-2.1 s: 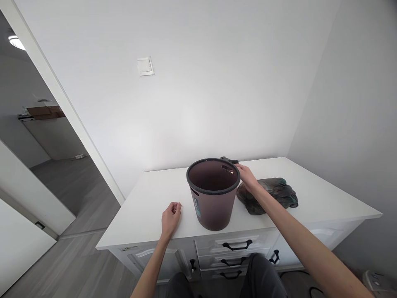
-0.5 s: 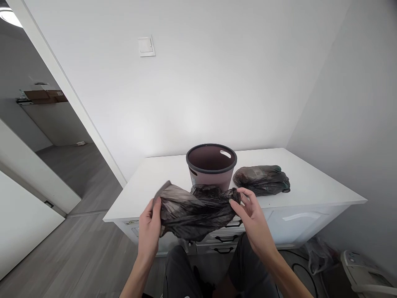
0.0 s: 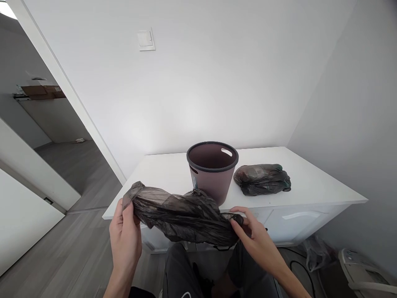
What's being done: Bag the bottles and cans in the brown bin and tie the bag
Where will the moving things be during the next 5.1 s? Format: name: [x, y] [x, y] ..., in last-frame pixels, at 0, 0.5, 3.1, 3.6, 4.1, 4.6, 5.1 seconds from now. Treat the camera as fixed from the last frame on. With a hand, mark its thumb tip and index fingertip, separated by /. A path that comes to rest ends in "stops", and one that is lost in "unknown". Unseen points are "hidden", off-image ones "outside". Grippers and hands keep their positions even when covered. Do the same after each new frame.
empty black bin liner: [183, 217] [184, 232] hidden [200, 167] [202, 161] [208, 154] [211, 162]
left hand: [133, 198]/[139, 197] [145, 200]/[151, 195] unknown
right hand: [232, 221]/[231, 212] [241, 211]/[239, 203] unknown

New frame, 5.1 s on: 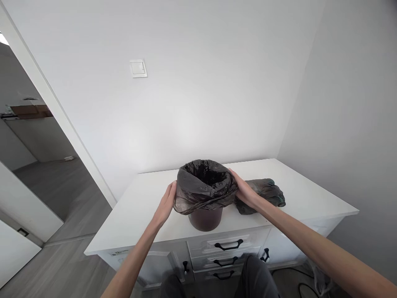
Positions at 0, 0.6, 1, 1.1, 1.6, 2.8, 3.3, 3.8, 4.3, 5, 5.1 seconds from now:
brown plastic bin: [205, 199] [205, 199] [205, 199] [205, 199] [205, 199] [205, 196] [204, 195] [203, 192] [202, 188] [226, 162] [233, 162]
empty black bin liner: [205, 185] [204, 190] [204, 190] [204, 190] [204, 190] [202, 188] [202, 187] [201, 184] [200, 181] [226, 155] [232, 155]
right hand: [226, 172]/[218, 171] [232, 217]/[228, 202] [224, 220]/[222, 218] [225, 224]/[222, 221] [215, 201]/[210, 185] [209, 199]/[212, 184] [207, 199]/[211, 183] [206, 196]/[212, 181] [205, 192]/[211, 178] [223, 160]/[230, 152] [229, 157]/[236, 150]

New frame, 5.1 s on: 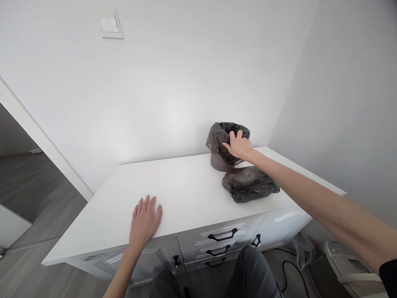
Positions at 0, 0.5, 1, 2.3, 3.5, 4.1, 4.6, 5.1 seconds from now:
brown plastic bin: [226, 149] [233, 149] stops
empty black bin liner: [226, 142] [233, 142] [237, 140] stops
black bag of bottles and cans: [250, 184] [250, 184] [250, 184] [201, 183] [202, 175] [204, 175] [199, 176] [201, 178]
left hand: [159, 208]/[155, 199] [160, 207]/[155, 199] [160, 207]/[155, 199] [161, 207]/[157, 199] [211, 188]/[212, 190] [205, 185]/[206, 184] [185, 172]/[180, 173] [193, 192]/[199, 183]
right hand: [223, 143]/[231, 135] [235, 140]/[240, 131] [262, 176]/[260, 167] [213, 196]/[216, 193] [216, 194]/[218, 185] [217, 192]/[220, 196] [223, 191]/[225, 194] [222, 188]/[225, 191]

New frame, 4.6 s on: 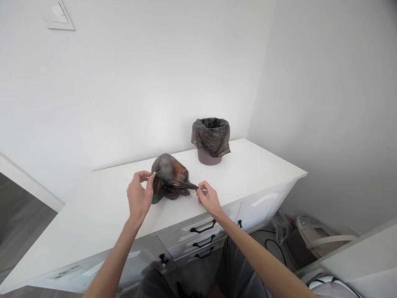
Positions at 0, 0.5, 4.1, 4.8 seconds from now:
black bag of bottles and cans: [171, 177] [172, 179] [165, 220] [169, 212]
left hand: [154, 175]/[151, 177] [164, 193]/[170, 184] [89, 167]/[63, 175] [171, 233]/[189, 229]

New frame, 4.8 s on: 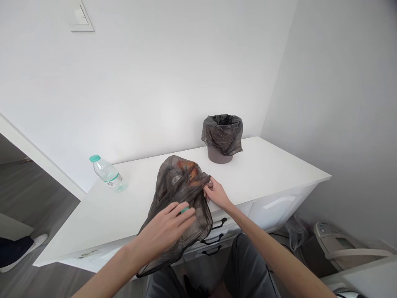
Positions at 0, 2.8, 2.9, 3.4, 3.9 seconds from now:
black bag of bottles and cans: [179, 207] [175, 214] [174, 215] [174, 216] [172, 217]
left hand: [181, 227]/[198, 225] [122, 201]/[92, 202] [122, 202]/[92, 203] [121, 205]/[91, 206] [123, 207]/[92, 207]
right hand: [203, 186]/[206, 186] [201, 186]/[203, 187] [201, 186]/[203, 187] [193, 189]/[199, 185] [184, 187]/[192, 175]

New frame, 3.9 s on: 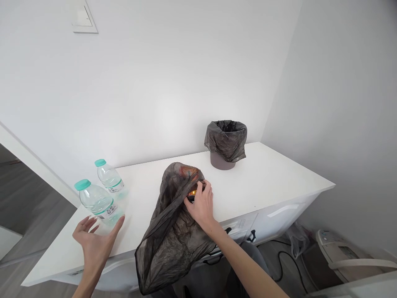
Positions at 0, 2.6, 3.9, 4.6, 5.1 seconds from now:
black bag of bottles and cans: [176, 227] [178, 226] [187, 222] [193, 235] [193, 227]
orange soda can: [194, 192] [80, 245] [87, 229] stops
orange soda can: hidden [189, 182] [197, 196] [181, 234] [122, 205]
left hand: [124, 217]/[90, 216] [107, 232]/[75, 240] [200, 245]/[204, 222] [187, 235]/[183, 213] [148, 195]/[133, 195]
right hand: [188, 194]/[196, 182] [194, 211]/[189, 198] [197, 201]/[197, 196] [200, 211]/[197, 199] [209, 193]/[205, 185]

